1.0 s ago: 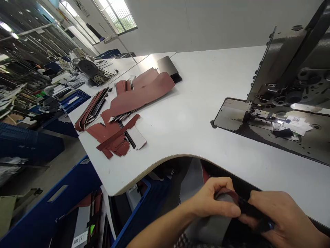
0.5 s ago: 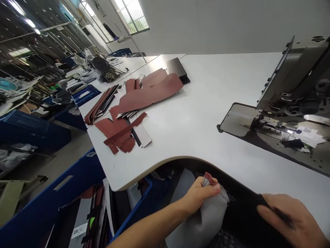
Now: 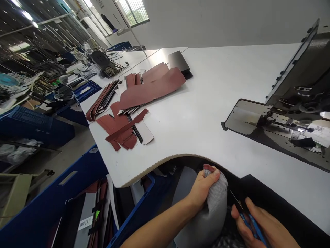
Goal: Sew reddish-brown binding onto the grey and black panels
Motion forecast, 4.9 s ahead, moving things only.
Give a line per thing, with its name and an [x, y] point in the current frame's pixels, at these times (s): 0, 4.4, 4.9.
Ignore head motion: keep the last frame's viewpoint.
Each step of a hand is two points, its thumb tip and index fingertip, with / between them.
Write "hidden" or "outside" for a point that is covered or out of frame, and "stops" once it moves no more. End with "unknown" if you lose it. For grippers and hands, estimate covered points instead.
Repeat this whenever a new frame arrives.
large grey panel with reddish-brown reverse: [151, 91] [149, 88] [169, 81]
left hand: [221, 170]/[217, 175] [173, 97]/[174, 96] [150, 29]/[165, 28]

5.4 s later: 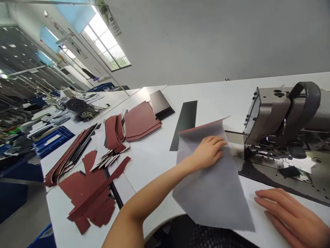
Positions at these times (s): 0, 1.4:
large grey panel with reddish-brown reverse: [211, 179] [220, 152]
left hand: [226, 158]/[230, 149] [203, 151]/[195, 142]
right hand: [268, 218]/[251, 203] [254, 208]/[241, 195]

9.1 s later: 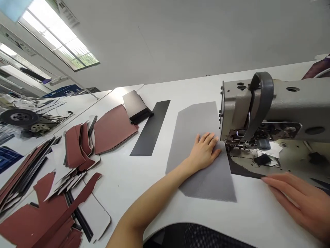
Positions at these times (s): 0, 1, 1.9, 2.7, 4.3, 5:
large grey panel with reddish-brown reverse: [200, 148] [203, 124] [202, 124] [198, 129] [199, 129] [204, 129]
left hand: [219, 150]/[218, 142] [225, 165]/[219, 147] [225, 162]/[224, 145] [229, 146]/[214, 145] [235, 144]/[229, 143] [276, 241]/[277, 229]

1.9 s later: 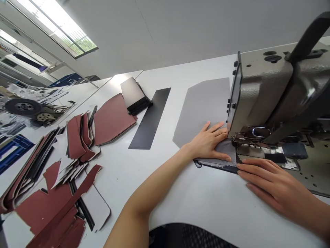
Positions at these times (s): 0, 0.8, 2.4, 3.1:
large grey panel with reddish-brown reverse: [205, 117] [199, 126] [201, 126] [208, 126]
left hand: [230, 160]/[230, 141] [240, 147]/[220, 143] [248, 144]/[240, 143] outside/[290, 245]
right hand: [249, 184]/[237, 175] [264, 187]/[248, 181] [311, 130]/outside [323, 156]/outside

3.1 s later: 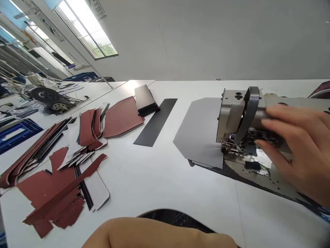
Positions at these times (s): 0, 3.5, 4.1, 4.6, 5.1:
left hand: [252, 244]/[255, 234] [216, 151]/[217, 154] [216, 150]/[218, 153] [221, 150]/[218, 152] [217, 149]/[220, 150]

